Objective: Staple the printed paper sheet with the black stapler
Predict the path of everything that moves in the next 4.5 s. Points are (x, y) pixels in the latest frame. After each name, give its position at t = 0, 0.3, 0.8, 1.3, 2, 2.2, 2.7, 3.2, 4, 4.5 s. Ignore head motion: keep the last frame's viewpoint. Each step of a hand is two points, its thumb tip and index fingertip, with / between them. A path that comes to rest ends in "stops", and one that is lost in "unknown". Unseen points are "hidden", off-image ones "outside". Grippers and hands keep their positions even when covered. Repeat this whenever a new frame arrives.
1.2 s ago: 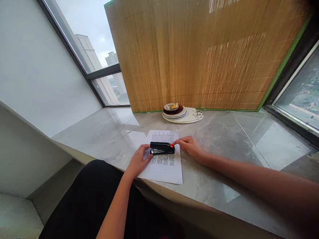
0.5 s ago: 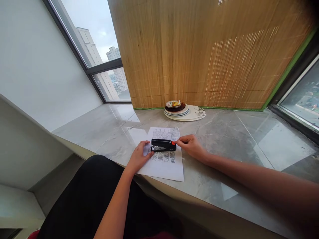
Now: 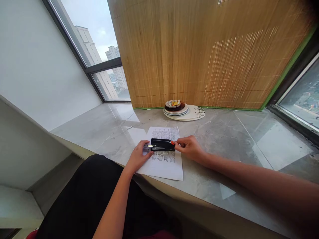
small strip of staples: hidden hidden hidden hidden (145, 143) (145, 144) (138, 145) (153, 140) (177, 133) (188, 127)
left hand: (152, 151)/(150, 143) (152, 152)/(150, 143) (135, 142)/(137, 138) (144, 147)/(146, 142) (142, 147)/(143, 141) (141, 147)/(143, 142) (138, 146)/(138, 141) (149, 147)/(149, 141) (149, 147)/(150, 146) (135, 143)/(135, 142)
right hand: (175, 143)/(184, 150) (170, 145)/(169, 139) (172, 149)/(169, 145) (174, 155)/(168, 155) (174, 155)/(167, 159) (174, 154)/(169, 157) (173, 145)/(171, 141) (170, 146)/(171, 139) (179, 135)/(179, 135) (191, 128)/(189, 128)

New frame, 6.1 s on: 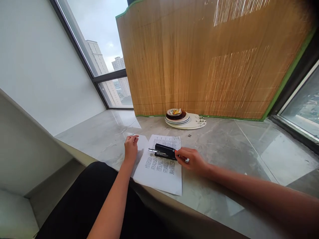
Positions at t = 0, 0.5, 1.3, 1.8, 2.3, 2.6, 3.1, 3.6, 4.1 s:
small strip of staples: (136, 137) (148, 147) (150, 149) (151, 151) (150, 151) hidden hidden hidden hidden
left hand: (137, 139)/(139, 137) (148, 146)/(151, 148) (151, 149)/(153, 145) (151, 152)/(155, 151) (152, 152)/(155, 151) (153, 153)/(156, 152) (152, 152)/(156, 153) (153, 154)/(155, 155) (152, 153)/(154, 152)
right hand: (177, 157)/(176, 159) (172, 160)/(166, 146) (173, 159)/(167, 147) stops

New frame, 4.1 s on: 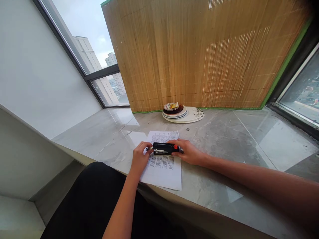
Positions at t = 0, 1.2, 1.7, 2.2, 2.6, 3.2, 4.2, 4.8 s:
left hand: (150, 149)/(152, 148) (152, 151)/(155, 149) (152, 152)/(155, 152) (152, 152)/(155, 152) (151, 153)/(155, 152) (152, 151)/(155, 148) (151, 153)/(154, 155) (150, 151)/(154, 152)

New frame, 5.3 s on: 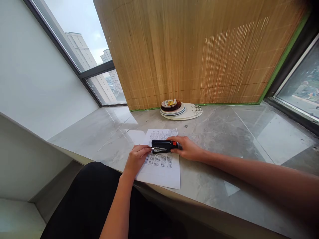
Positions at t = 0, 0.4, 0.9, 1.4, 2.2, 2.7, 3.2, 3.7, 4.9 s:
black stapler: (164, 146) (164, 147) (164, 146) (164, 147) (165, 147) (176, 136) (182, 135) (178, 143) (177, 144)
printed paper sheet: (160, 157) (160, 157) (160, 157) (160, 157) (160, 157) (161, 156) (149, 155) (150, 157) (151, 158)
left hand: (149, 150)/(153, 151) (149, 151)/(153, 150) (148, 148)/(150, 150) (149, 149)/(151, 149) (151, 145)/(153, 143) (153, 152)/(154, 146) (160, 156)/(158, 145) (168, 168)/(171, 152) (169, 169)/(172, 153)
right hand: (172, 150)/(166, 141) (172, 150)/(166, 141) (172, 150)/(166, 141) (172, 150)/(165, 141) (173, 150)/(167, 142) (179, 138)/(174, 131) (184, 137)/(180, 131) (176, 143)/(168, 137) (177, 144)/(167, 142)

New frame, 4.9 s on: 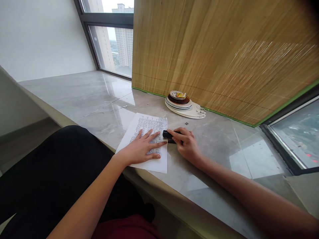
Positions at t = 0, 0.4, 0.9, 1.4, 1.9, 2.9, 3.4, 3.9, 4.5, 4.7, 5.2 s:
black stapler: (172, 137) (173, 137) (179, 131) (173, 130) (168, 141) (140, 132) (140, 132) (150, 138) (157, 133) stops
printed paper sheet: (147, 141) (146, 141) (146, 140) (143, 144) (163, 153) (134, 135) (133, 139) (145, 149) (155, 145) stops
right hand: (176, 136)/(166, 131) (176, 137)/(165, 131) (179, 131)/(178, 124) (171, 129)/(174, 124) (166, 143)/(168, 138) (136, 116)/(138, 110) (138, 125)/(131, 122) (150, 145)/(153, 133) (160, 137)/(158, 129) (169, 127)/(167, 128) (169, 128)/(165, 129)

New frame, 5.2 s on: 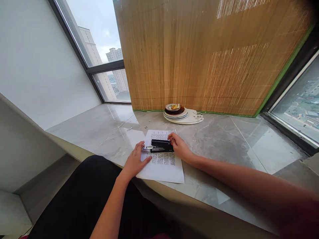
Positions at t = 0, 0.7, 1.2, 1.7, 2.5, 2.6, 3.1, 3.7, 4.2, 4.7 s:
black stapler: (162, 146) (157, 154) (165, 141) (165, 143) (165, 143) (165, 143) (164, 144) stops
small strip of staples: (147, 127) (147, 127) (147, 127) (147, 127) (147, 127) (147, 127) hidden hidden (145, 138) hidden
left hand: (150, 156)/(146, 142) (135, 146)/(141, 144) (133, 148)/(133, 144) (158, 152)/(160, 146) (139, 135)/(141, 135) (139, 133)/(143, 132) (143, 134)/(147, 133) (140, 136)/(143, 137) (145, 140)/(148, 135) (152, 144)/(154, 144)
right hand: (172, 139)/(169, 140) (164, 158)/(154, 158) (165, 144)/(164, 138) (158, 160)/(155, 159) (187, 130)/(185, 131) (187, 129)/(184, 130) (169, 144)/(164, 142) (167, 147)/(161, 139) (167, 148)/(160, 140) (167, 147)/(161, 142)

